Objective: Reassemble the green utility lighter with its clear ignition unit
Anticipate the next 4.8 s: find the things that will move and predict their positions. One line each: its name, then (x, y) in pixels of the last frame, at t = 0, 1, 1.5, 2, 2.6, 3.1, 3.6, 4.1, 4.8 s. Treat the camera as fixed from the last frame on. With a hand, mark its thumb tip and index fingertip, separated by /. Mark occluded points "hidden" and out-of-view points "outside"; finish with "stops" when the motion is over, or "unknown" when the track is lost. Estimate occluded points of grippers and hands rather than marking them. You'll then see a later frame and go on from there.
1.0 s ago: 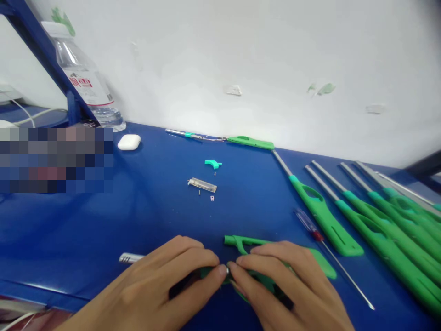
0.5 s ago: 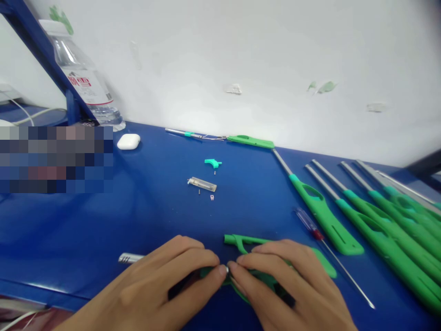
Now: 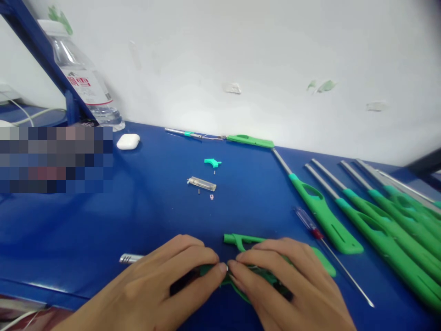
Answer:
green utility lighter body with metal nozzle: (237, 280) (234, 280) (231, 282) (232, 283) (233, 283) (243, 281) (259, 278) stops
left hand: (201, 281)/(228, 274) (200, 282)/(230, 284) unknown
right hand: (244, 264)/(229, 269) (231, 285)/(227, 268) (230, 285)/(226, 271) (231, 286)/(229, 277) (233, 283)/(231, 283) (242, 293)/(235, 267) (304, 258)/(286, 242) (303, 257)/(285, 246) (294, 287)/(269, 276)

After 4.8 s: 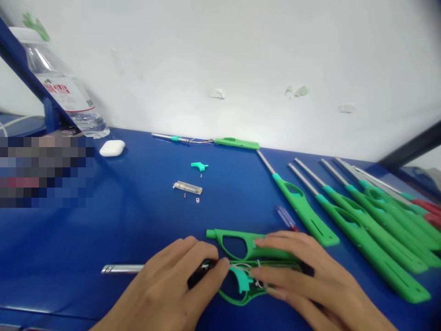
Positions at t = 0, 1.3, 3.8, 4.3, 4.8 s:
green utility lighter body with metal nozzle: (241, 278) (242, 279) (236, 270) stops
green lighter casing half: (260, 246) (260, 246) (250, 270) stops
left hand: (200, 270)/(227, 266) (218, 274)/(235, 270) (187, 254)/(215, 247) (189, 253)/(217, 251) (180, 249)/(217, 246)
right hand: (273, 283)/(250, 275) (277, 267)/(252, 250) unknown

